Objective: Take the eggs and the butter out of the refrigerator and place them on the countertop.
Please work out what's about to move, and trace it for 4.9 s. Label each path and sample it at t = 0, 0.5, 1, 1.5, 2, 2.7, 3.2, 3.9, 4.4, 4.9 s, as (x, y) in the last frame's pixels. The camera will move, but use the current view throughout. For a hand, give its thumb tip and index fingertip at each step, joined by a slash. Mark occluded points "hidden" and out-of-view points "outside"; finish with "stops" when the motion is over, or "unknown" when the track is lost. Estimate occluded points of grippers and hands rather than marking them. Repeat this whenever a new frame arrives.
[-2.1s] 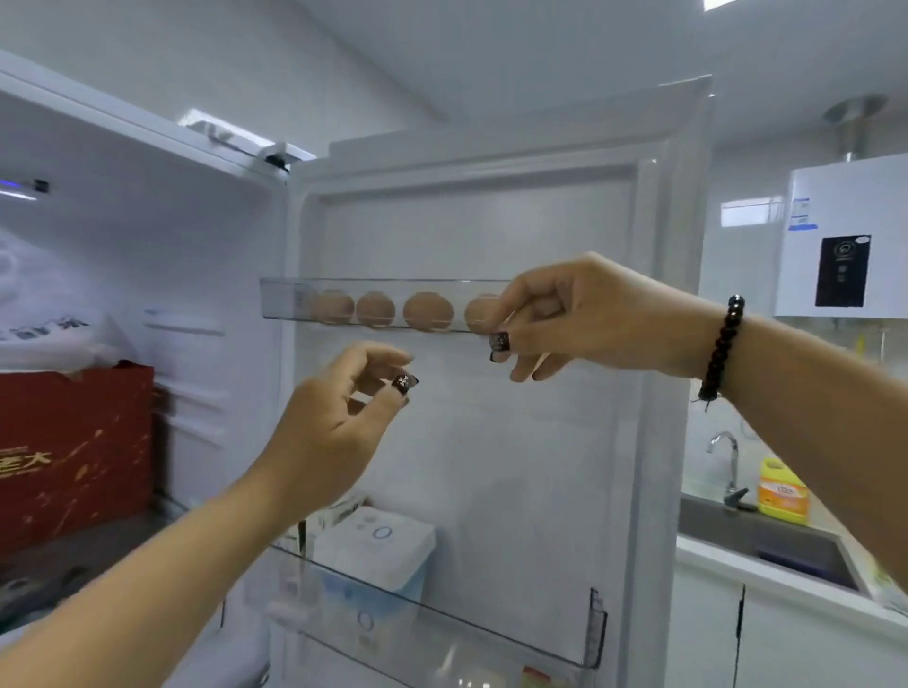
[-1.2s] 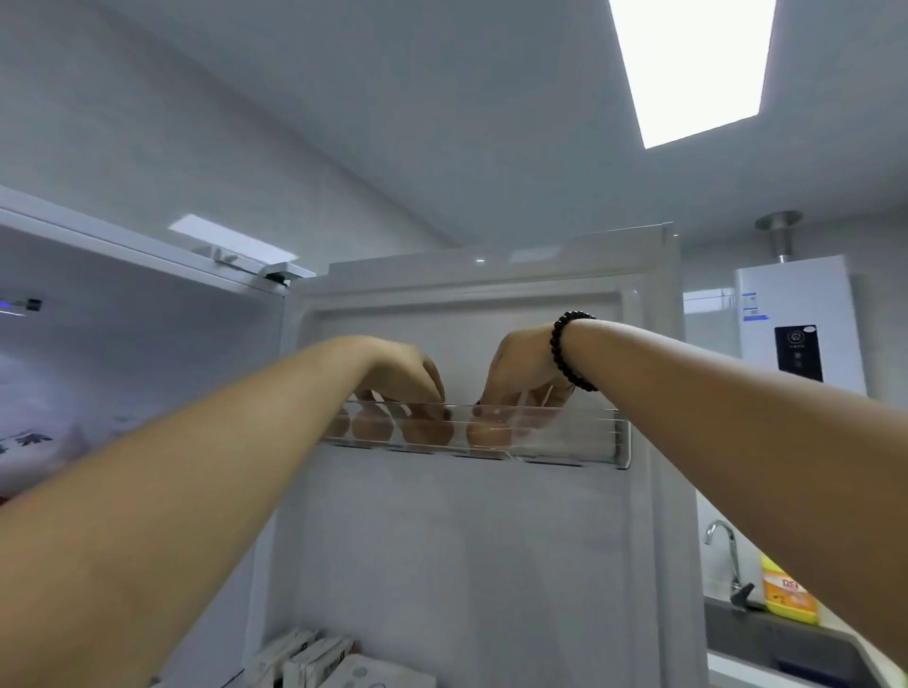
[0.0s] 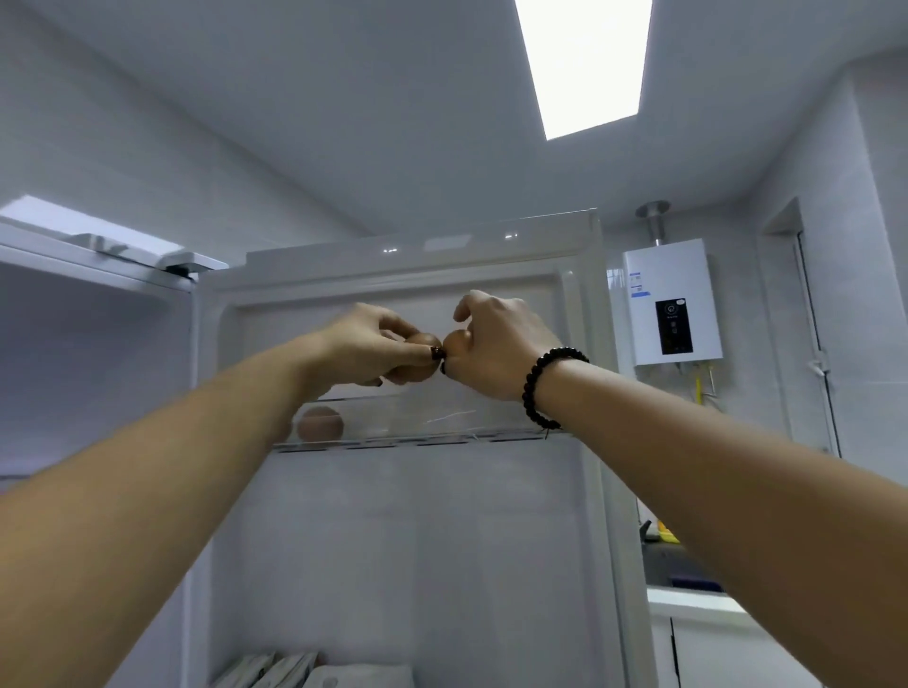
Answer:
brown egg: (457, 349) (620, 294) outside outside (848, 454) (726, 470) (637, 479) (525, 475) (492, 474) (469, 493)
brown egg: (417, 357) (513, 317) (885, 353) outside (780, 487) (691, 488) (611, 493) (500, 495) (462, 488) (430, 518)
left hand: (440, 348)/(431, 347) (520, 301)/(497, 291) (863, 350)/(795, 332) outside/(873, 451) (783, 485)/(763, 478) (695, 482)/(682, 482) (612, 486)/(607, 487) (502, 487)/(499, 489) (465, 480)/(460, 484) (433, 507)/(429, 511)
right hand: (455, 342)/(459, 319) (590, 303)/(610, 264) outside outside (840, 468)/(841, 442) (723, 480)/(721, 463) (636, 488)/(632, 474) (524, 481)/(522, 471) (491, 479)/(488, 470) (469, 497)/(466, 489)

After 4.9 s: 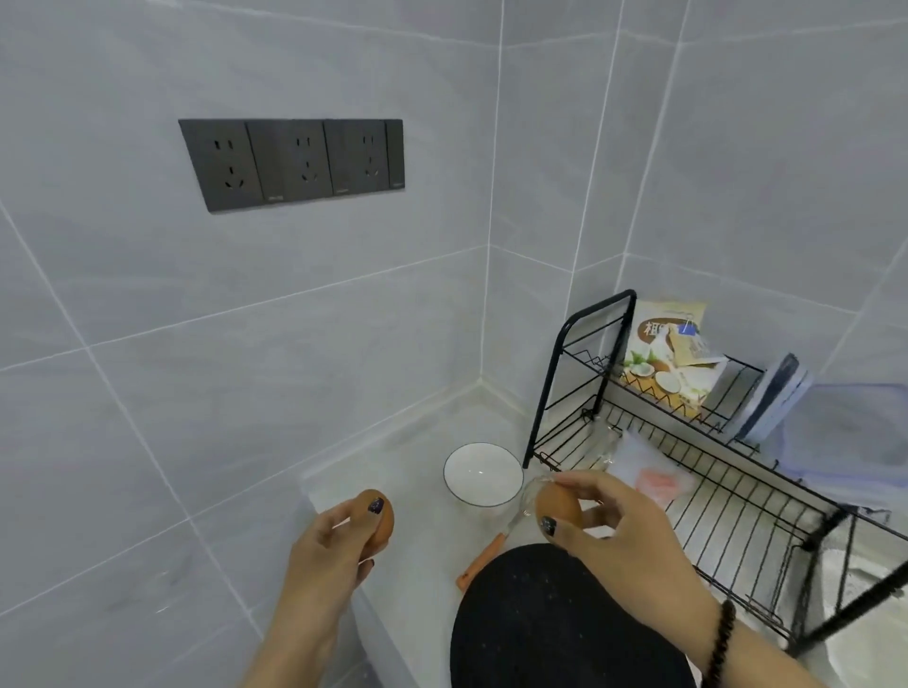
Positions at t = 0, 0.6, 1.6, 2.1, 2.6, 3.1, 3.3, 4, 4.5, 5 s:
brown egg: (558, 506) (446, 418) (446, 440) stops
brown egg: (372, 521) (398, 458) (422, 464) (421, 464) (432, 473) stops
left hand: (376, 504)/(370, 499) (408, 451)/(403, 446) (431, 454)/(426, 441) (428, 459)/(418, 443) (405, 464)/(398, 452) (390, 534)/(378, 519) (373, 596)/(365, 582) outside unknown
right hand: (545, 530)/(548, 481) (438, 423)/(440, 408) (440, 437)/(444, 428) (443, 430)/(450, 415) (464, 416)/(463, 408) (501, 449)/(499, 436) (514, 493)/(510, 481) outside unknown

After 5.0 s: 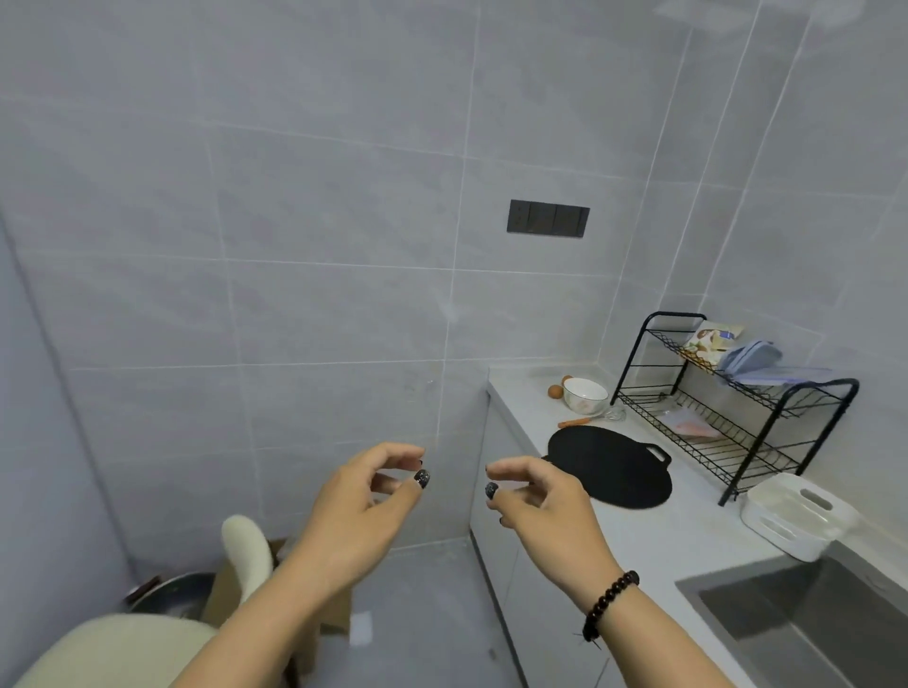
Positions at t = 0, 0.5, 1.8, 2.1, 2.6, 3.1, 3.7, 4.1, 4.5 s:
left hand: (420, 476)/(428, 456) (21, 588)/(32, 546) unknown
right hand: (490, 492)/(485, 473) (188, 553)/(171, 533) unknown

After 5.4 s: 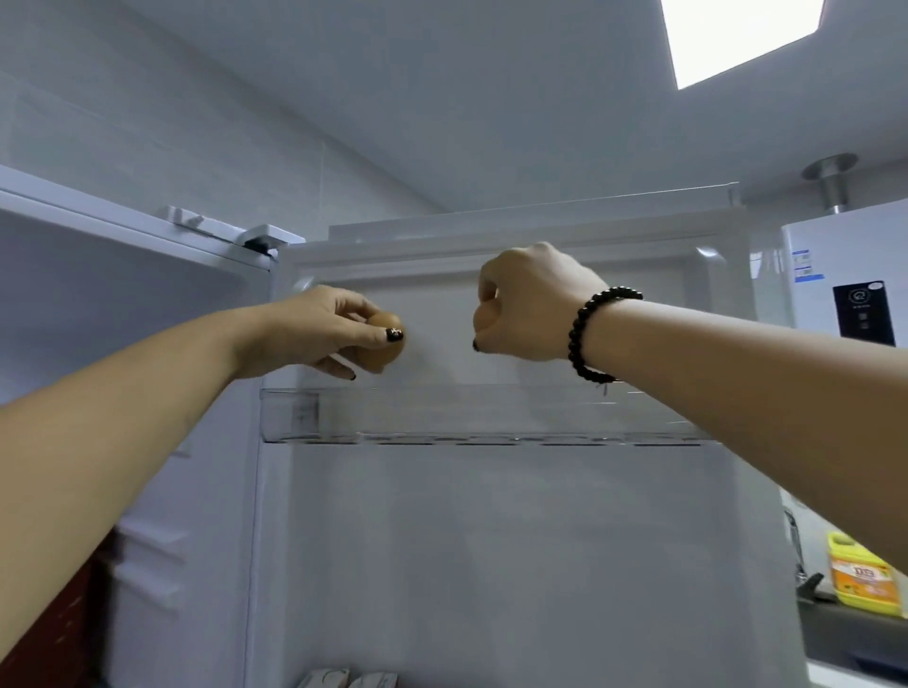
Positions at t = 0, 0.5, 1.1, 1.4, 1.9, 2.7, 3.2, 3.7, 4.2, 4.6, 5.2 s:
brown egg: (488, 319) (882, 235) outside outside outside outside outside (755, 542) (641, 519) (595, 508) (546, 506)
brown egg: (376, 340) (694, 265) outside outside outside outside (890, 590) (716, 556) (608, 543) (565, 527) (517, 523)
left hand: (394, 342)/(396, 339) (737, 253)/(667, 247) outside outside outside outside (895, 575)/(883, 587) (718, 543)/(712, 554) (609, 533)/(607, 541) (567, 522)/(564, 526) (520, 515)/(515, 520)
right hand: (485, 326)/(493, 313) (833, 251)/(829, 220) outside outside outside outside outside (750, 543)/(746, 540) (638, 519)/(635, 518) (593, 506)/(591, 508) (545, 507)/(544, 507)

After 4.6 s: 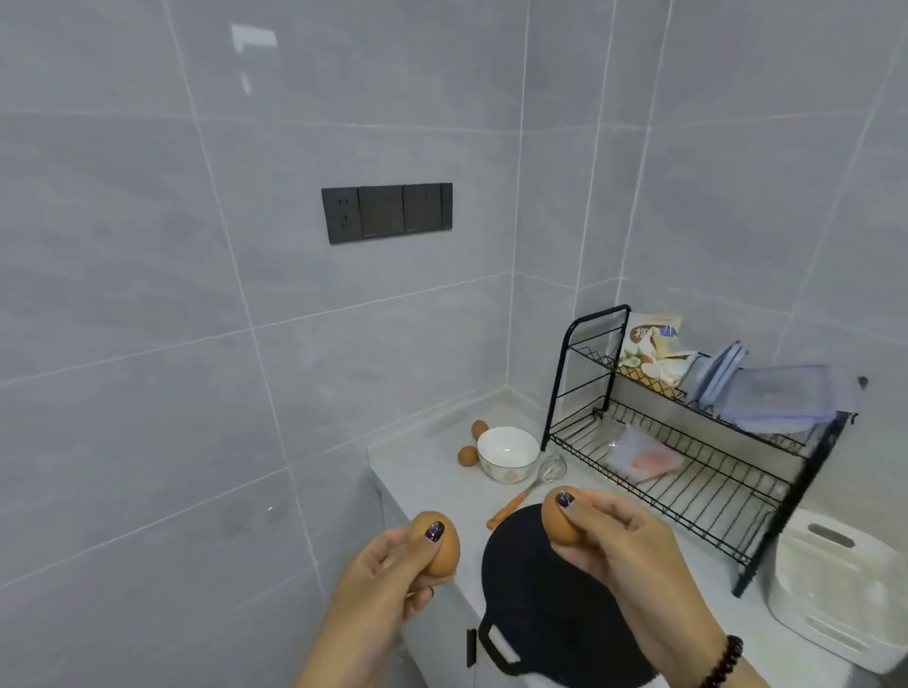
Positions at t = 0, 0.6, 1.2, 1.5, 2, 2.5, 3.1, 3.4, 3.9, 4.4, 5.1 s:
brown egg: (566, 515) (504, 388) (501, 385) (505, 411) (504, 419) (503, 421) (500, 421) (500, 421) (500, 421) hidden hidden
brown egg: (433, 545) (427, 416) (453, 416) (458, 429) stops
left hand: (436, 540)/(432, 539) (433, 402)/(424, 406) (464, 411)/(455, 412) (467, 426)/(462, 421) (470, 426)/(468, 419) (465, 428)/(463, 419) (454, 409)/(452, 397) (453, 418)/(452, 402) (404, 475)/(405, 452) outside unknown
right hand: (560, 503)/(559, 496) (502, 389)/(503, 388) (497, 389)/(503, 384) (502, 411)/(508, 409) (503, 417)/(507, 419) (504, 414)/(512, 412) (509, 391)/(505, 381) (506, 395)/(502, 384) (474, 447)/(465, 435) outside unknown

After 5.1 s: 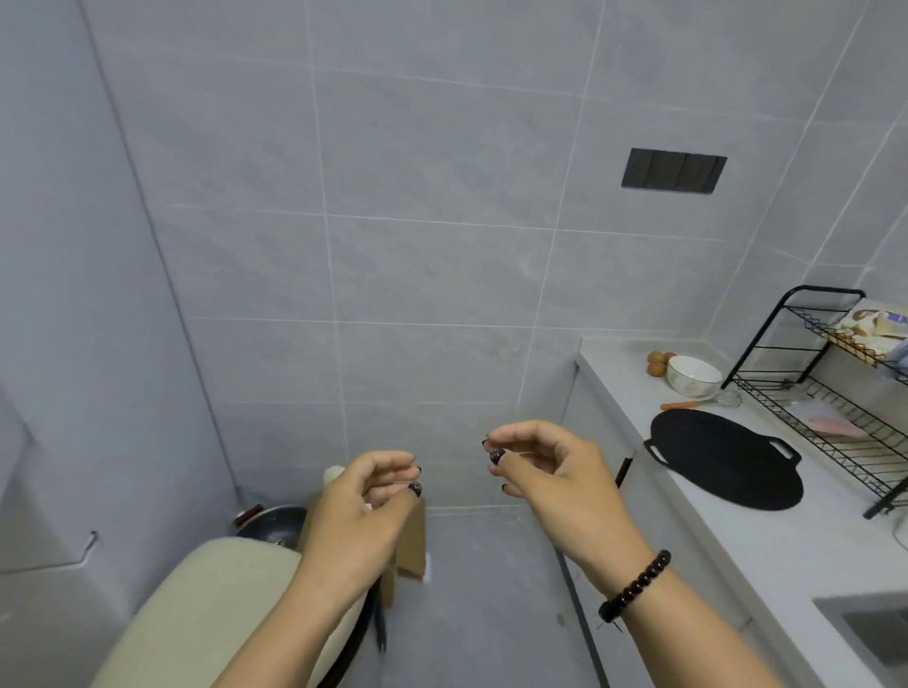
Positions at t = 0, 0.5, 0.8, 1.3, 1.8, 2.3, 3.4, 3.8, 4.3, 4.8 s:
left hand: (403, 495)/(419, 462) outside outside unknown
right hand: (497, 456)/(485, 443) (128, 537)/(83, 528) outside unknown

